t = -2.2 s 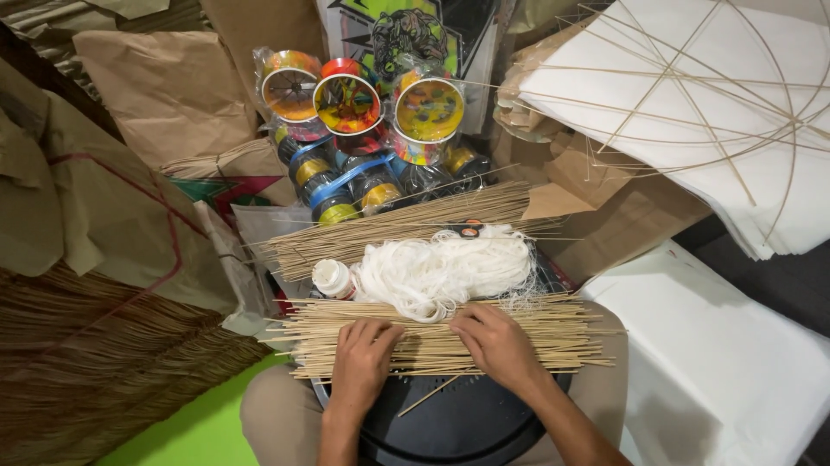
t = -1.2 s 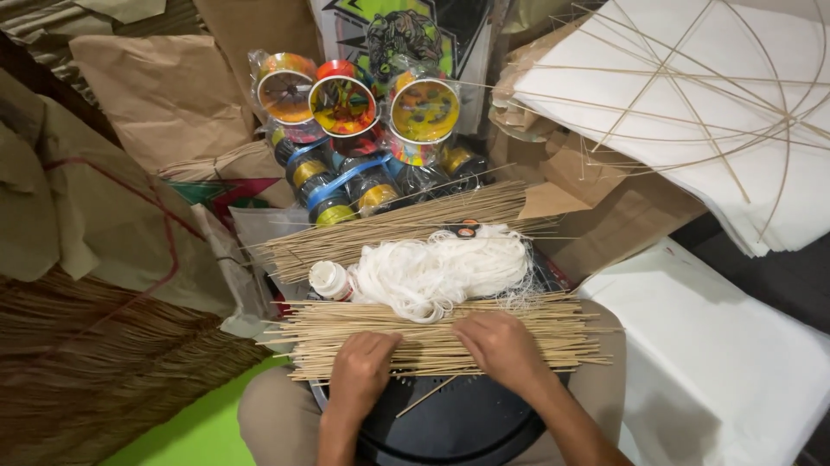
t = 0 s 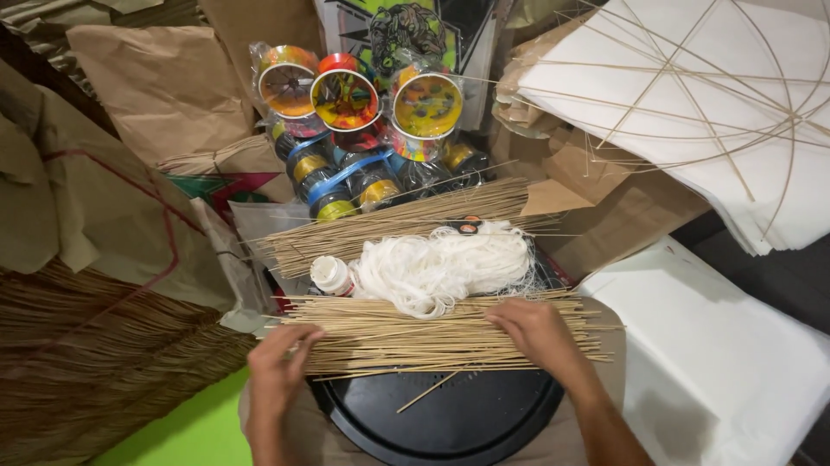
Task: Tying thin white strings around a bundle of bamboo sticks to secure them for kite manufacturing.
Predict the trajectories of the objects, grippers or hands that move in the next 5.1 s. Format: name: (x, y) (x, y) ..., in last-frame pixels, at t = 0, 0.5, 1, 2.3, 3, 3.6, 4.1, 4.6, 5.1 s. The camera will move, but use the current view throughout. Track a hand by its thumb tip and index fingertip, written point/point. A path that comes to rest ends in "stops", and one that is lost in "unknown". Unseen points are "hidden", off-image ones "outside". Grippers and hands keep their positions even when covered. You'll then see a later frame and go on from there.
thin bamboo stick: hidden (415, 339) (383, 339) (445, 311) (431, 307) (420, 312) (414, 312) stops
left hand: (320, 341)/(321, 331) (404, 325)/(420, 317) (348, 314)/(346, 288) (439, 351)/(446, 350) (432, 320)/(434, 315) (422, 320)/(424, 319) (415, 317)/(417, 315) stops
right hand: (490, 322)/(482, 312) (437, 356)/(433, 366) (424, 369)/(421, 368) (437, 324)/(430, 300) (426, 337)/(419, 324) (438, 315)/(432, 307) (433, 298)/(436, 296) (435, 296)/(440, 297) (429, 323)/(436, 322)

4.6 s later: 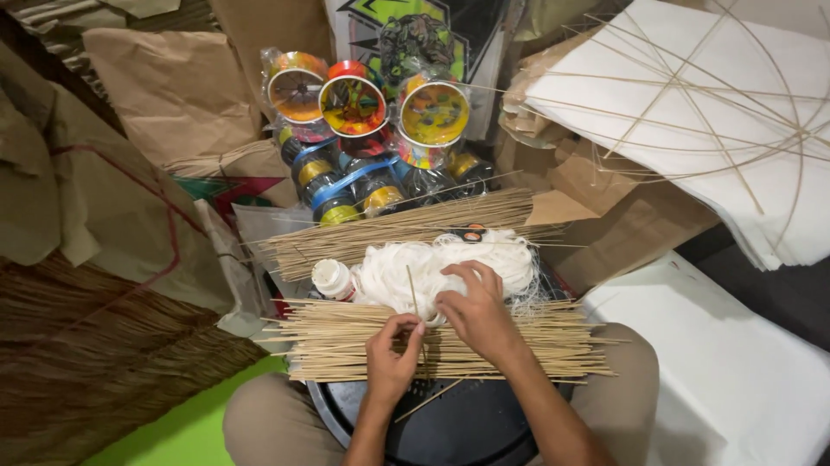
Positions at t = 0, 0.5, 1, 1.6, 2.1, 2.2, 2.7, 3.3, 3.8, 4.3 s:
thin bamboo stick: (418, 317) (412, 317) (414, 319) (414, 324) (414, 321) (414, 320) (417, 319) (415, 321) (325, 330) (177, 334)
left hand: (421, 326)/(422, 324) (417, 325)/(416, 324) (420, 327)/(416, 325) (419, 327)/(416, 328) (419, 323)/(416, 325) (418, 323)/(419, 322) (423, 325)/(422, 323) (422, 329)/(419, 327) (323, 318)/(321, 318) (146, 316)/(147, 338)
right hand: (437, 304)/(443, 304) (430, 332)/(438, 331) (431, 324)/(434, 324) (431, 318)/(429, 320) (429, 320)/(426, 320) (427, 321)/(424, 319) (426, 320)/(427, 315) (432, 313)/(430, 313) (429, 303)/(427, 302) (429, 302)/(429, 302)

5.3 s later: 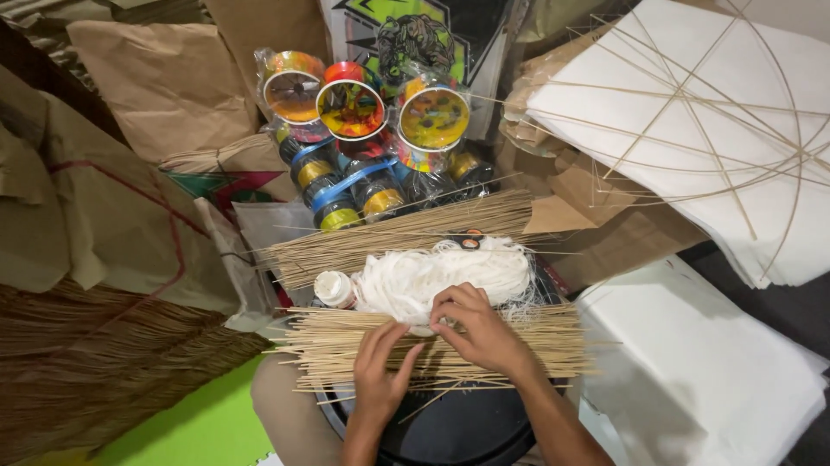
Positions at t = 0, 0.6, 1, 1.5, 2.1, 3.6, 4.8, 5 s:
left hand: (420, 347)/(409, 325) (427, 350)/(429, 349) (423, 373)/(418, 371) (413, 376)/(422, 365) (398, 354)/(401, 347) (407, 412)/(403, 413) (437, 318)/(435, 301) (436, 307)/(436, 297)
right hand: (430, 328)/(431, 328) (438, 318)/(435, 319) (441, 314)/(438, 317) (442, 315)/(439, 317) (448, 339)/(448, 345) (442, 338)/(445, 341) (440, 312)/(439, 318) (438, 294)/(435, 294)

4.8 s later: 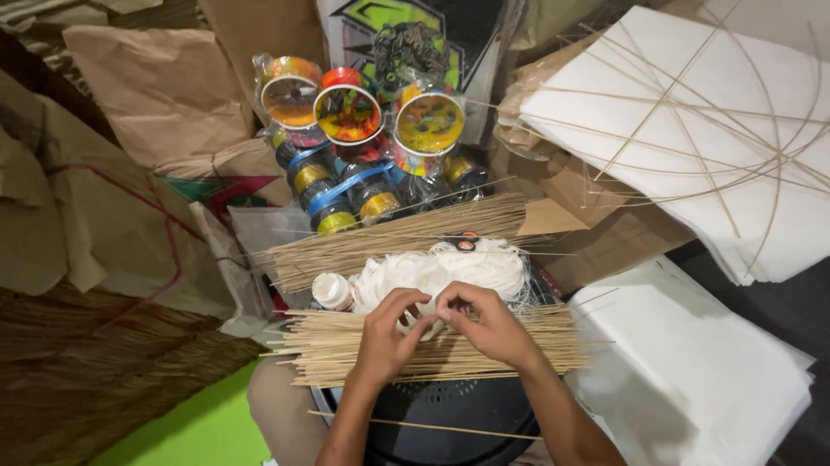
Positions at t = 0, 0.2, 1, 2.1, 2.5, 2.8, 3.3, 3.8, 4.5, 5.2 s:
left hand: (434, 316)/(432, 299) (433, 306)/(432, 296) (412, 314)/(417, 301) (421, 310)/(422, 285) (432, 305)/(432, 275) (431, 302)/(430, 274) (425, 301)/(422, 280) (417, 293)/(413, 280) (420, 291)/(415, 274) (434, 296)/(424, 266)
right hand: (437, 310)/(436, 316) (435, 293)/(431, 292) (435, 305)/(428, 295) (432, 302)/(427, 293) (442, 287)/(439, 288) (445, 273)/(440, 266) (425, 288)/(426, 291) (433, 282)/(427, 277) (421, 284)/(420, 283) (422, 260)/(421, 257)

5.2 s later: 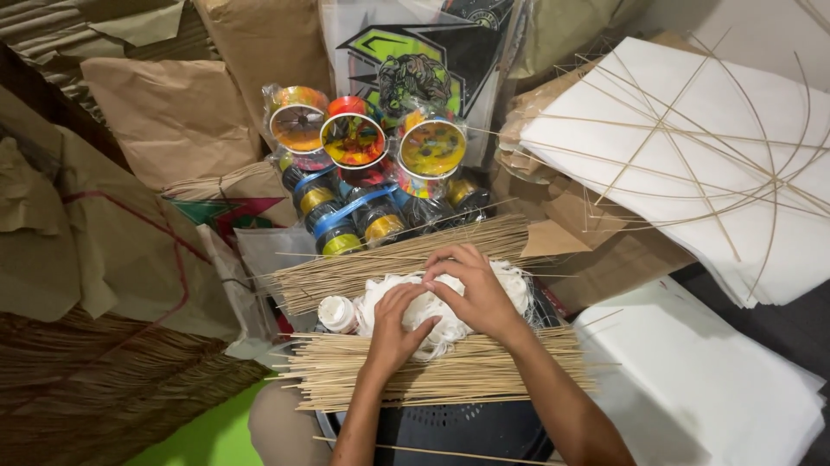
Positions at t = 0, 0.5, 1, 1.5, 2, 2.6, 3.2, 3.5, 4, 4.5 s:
single thin white string: hidden hidden (430, 276) (433, 272) (421, 281) (468, 281) (458, 278) (439, 289) (439, 279) (446, 278)
left hand: (438, 320)/(428, 290) (422, 298)/(426, 272) (430, 298)/(436, 281) (426, 286)/(428, 285) (419, 284)/(422, 238) (439, 309)/(447, 317) (432, 293)/(443, 298) (441, 282)/(451, 288) (447, 314)/(446, 291) (440, 297)/(447, 288)
right hand: (426, 286)/(425, 283) (423, 285)/(422, 282) (428, 277)/(427, 275) (441, 267)/(426, 254) (426, 283)/(417, 293) (499, 249)/(483, 253) (476, 268)/(465, 249) (425, 311)/(427, 315) (437, 269)/(432, 287) (455, 257)/(447, 275)

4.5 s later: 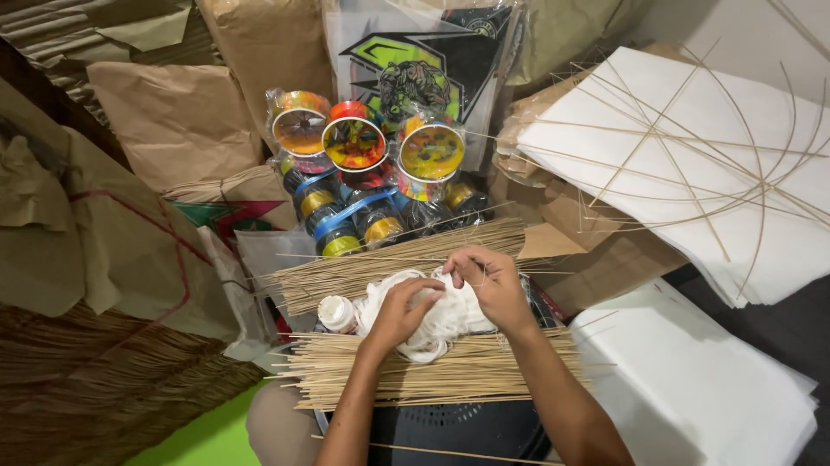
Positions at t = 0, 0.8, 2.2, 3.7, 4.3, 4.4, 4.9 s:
single thin white string: (445, 276) (430, 283) (458, 237) (403, 255) (462, 271) (448, 274) (427, 277)
left hand: (439, 295)/(446, 287) (435, 270)/(442, 274) (440, 276)/(450, 265) (197, 302)/(220, 294) (388, 290)/(364, 240) (440, 313)/(429, 260) (399, 276)/(415, 287)
right hand: (455, 254)/(446, 272) (420, 306)/(415, 288) (474, 187)/(464, 202) (591, 210)/(582, 225) (468, 261)/(471, 276) (451, 267)/(454, 282) (463, 247)/(456, 261)

